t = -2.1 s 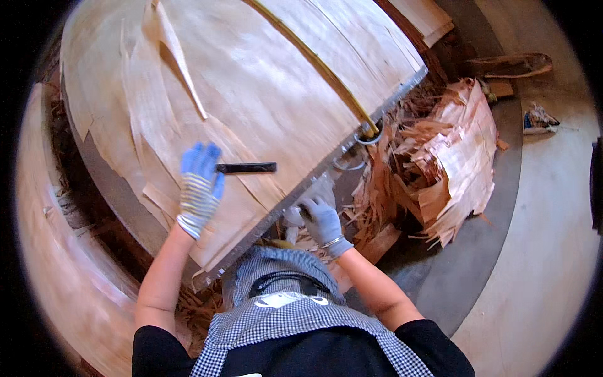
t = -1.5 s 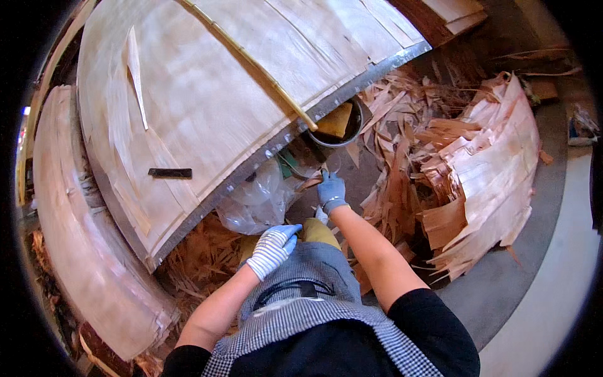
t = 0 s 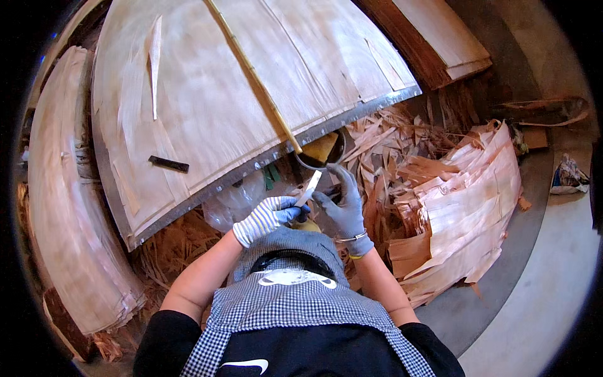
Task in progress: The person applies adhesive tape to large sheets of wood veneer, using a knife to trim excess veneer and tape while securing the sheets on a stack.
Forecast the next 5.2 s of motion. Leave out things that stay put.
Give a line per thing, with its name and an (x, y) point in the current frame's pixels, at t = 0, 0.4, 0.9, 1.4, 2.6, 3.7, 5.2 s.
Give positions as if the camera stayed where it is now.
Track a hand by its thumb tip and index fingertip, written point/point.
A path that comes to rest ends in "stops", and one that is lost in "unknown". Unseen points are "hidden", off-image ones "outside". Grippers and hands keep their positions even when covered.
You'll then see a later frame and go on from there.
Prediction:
long white tape strip: (309, 188) (290, 181) (315, 171) (307, 142) (351, 150) (333, 156) (274, 199)
left hand: (298, 214)/(306, 209) (283, 167)/(295, 168) (278, 142)/(287, 139) (300, 133)/(316, 129) (353, 177)/(359, 180) (174, 136)/(183, 95) (122, 122)/(126, 124)
right hand: (317, 193)/(323, 175) (313, 203)/(309, 193) (364, 190)/(356, 176) (333, 184)/(318, 171) (369, 145)/(359, 146) (395, 178)/(394, 171) (435, 192)/(433, 186)

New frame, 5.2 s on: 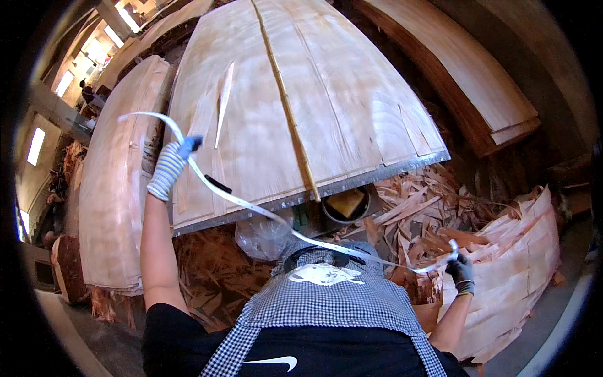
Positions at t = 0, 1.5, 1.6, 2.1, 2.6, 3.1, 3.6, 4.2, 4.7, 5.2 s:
long white tape strip: (287, 229) (301, 245) (311, 237) (319, 216) (341, 223) (350, 233) (403, 212) (371, 218) (342, 222) (349, 221)
left hand: (190, 139)/(194, 142) (275, 203)/(291, 199) (303, 207)/(319, 203) (296, 190)/(313, 184) (345, 239)/(339, 243) (342, 225)/(336, 209) (355, 224)/(351, 207) (346, 219)/(349, 211) (327, 227)/(329, 221) (343, 220)/(344, 221)
right hand: (457, 263)/(457, 256) (384, 213)/(378, 201) (345, 211)/(338, 194) (340, 229)/(337, 225) (344, 229)/(342, 227) (360, 202)/(364, 202) (456, 206)/(457, 194) (363, 207)/(366, 205) (359, 209)/(360, 207) (361, 211)/(359, 209)

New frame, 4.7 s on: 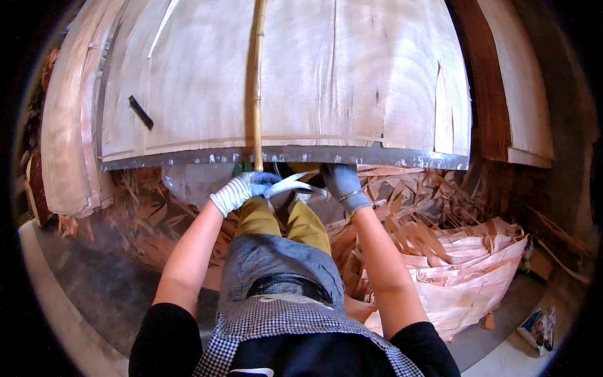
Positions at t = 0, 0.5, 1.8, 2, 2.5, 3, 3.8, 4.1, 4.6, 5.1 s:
long white tape strip: (294, 184) (302, 187) (442, 260) (488, 310) (320, 224) (280, 186) (210, 104) (196, 93) (208, 95) (151, 138)
left hand: (270, 190)/(276, 179) (295, 186)/(296, 184) (308, 193)/(312, 158) (329, 204)/(325, 178) (247, 183)/(264, 180) (156, 156)/(166, 151) (150, 109)/(154, 101) (144, 82)/(137, 70) (172, 78)/(174, 64) (139, 145)/(130, 130)
right hand: (322, 170)/(325, 166) (321, 180)/(320, 174) (493, 315)/(491, 320) (469, 314)/(467, 317) (374, 255)/(369, 251) (390, 224)/(391, 217) (196, 61)/(198, 66) (164, 64)/(170, 68) (188, 63)/(201, 63) (155, 137)/(162, 137)

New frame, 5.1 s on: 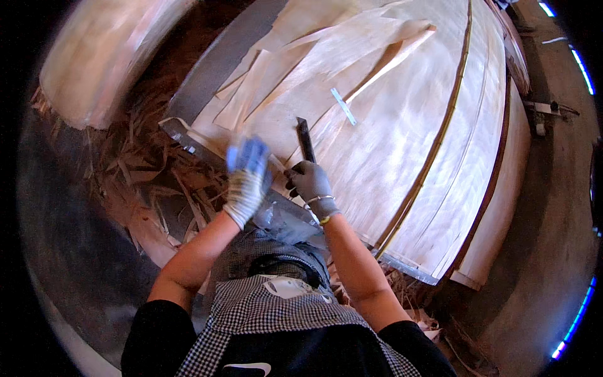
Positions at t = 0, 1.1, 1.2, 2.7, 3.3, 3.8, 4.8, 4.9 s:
long white tape strip: (279, 166) (383, 292) (391, 293) (448, 236) (448, 237) (440, 236) (421, 253) (419, 253)
left hand: (267, 166)/(265, 142) (379, 227)/(395, 214) (388, 233)/(403, 220) (442, 237)/(446, 231) (431, 263)/(437, 253) unknown
right hand: (291, 174)/(293, 176) (424, 302)/(422, 302) (429, 302)/(427, 302) (451, 240)/(450, 239) (448, 243)/(446, 242) (445, 241)/(444, 240) (425, 256)/(423, 253) (424, 257)/(421, 253)

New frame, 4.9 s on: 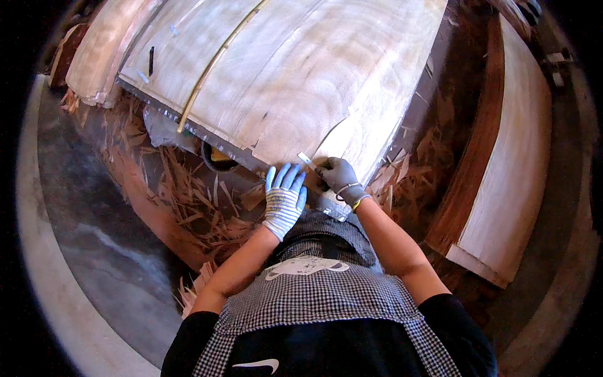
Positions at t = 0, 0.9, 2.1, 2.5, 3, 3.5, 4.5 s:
long white tape strip: (310, 163) (376, 184) (378, 197) (359, 219) (268, 181) (194, 149) hidden
left hand: (304, 193)/(304, 172) (340, 214)/(343, 187) (303, 209)/(308, 197) (219, 253)/(211, 241) (185, 233)/(183, 224) (157, 207)/(159, 197) (129, 69)/(134, 60)
right hand: (319, 170)/(321, 169) (378, 186)/(378, 186) (384, 201)/(378, 201) (367, 218)/(366, 218) (260, 196)/(265, 198) (192, 138)/(194, 139) (186, 138)/(195, 140)

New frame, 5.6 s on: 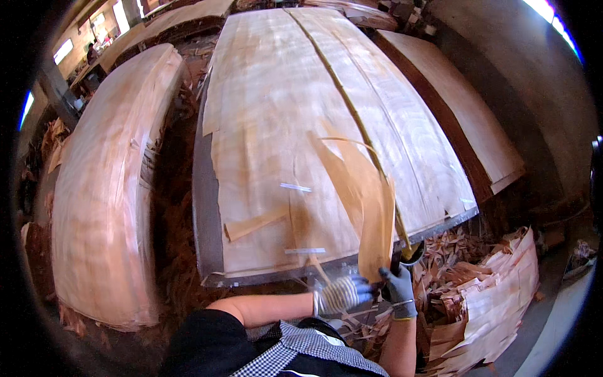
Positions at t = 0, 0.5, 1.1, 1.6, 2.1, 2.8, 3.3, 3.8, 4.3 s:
black utility knife: (395, 265) (455, 363) outside (493, 351) (481, 342) (467, 348) (486, 343) (491, 340) (506, 319)
bunch of pale veneer offcuts: (366, 193) (475, 306) (477, 363) (489, 336) stops
long pinkish veneer strip: hidden (502, 282) (502, 282) (502, 282) (507, 290) (497, 283) (507, 287) (499, 298) (515, 290)
left hand: (361, 299)/(370, 295) (412, 351)/(428, 347) (432, 333)/(438, 330) (462, 294)/(463, 278) (483, 317)/(478, 311) (473, 300)/(469, 293) (488, 313)/(486, 310) (486, 312)/(483, 300) (486, 321)/(484, 316)
right hand: (382, 268)/(382, 264) (447, 357)/(447, 355) outside (489, 351)/(488, 353) (476, 342)/(473, 342) (462, 348)/(460, 348) (480, 344)/(477, 343) (486, 339)/(483, 338) (500, 322)/(503, 318)

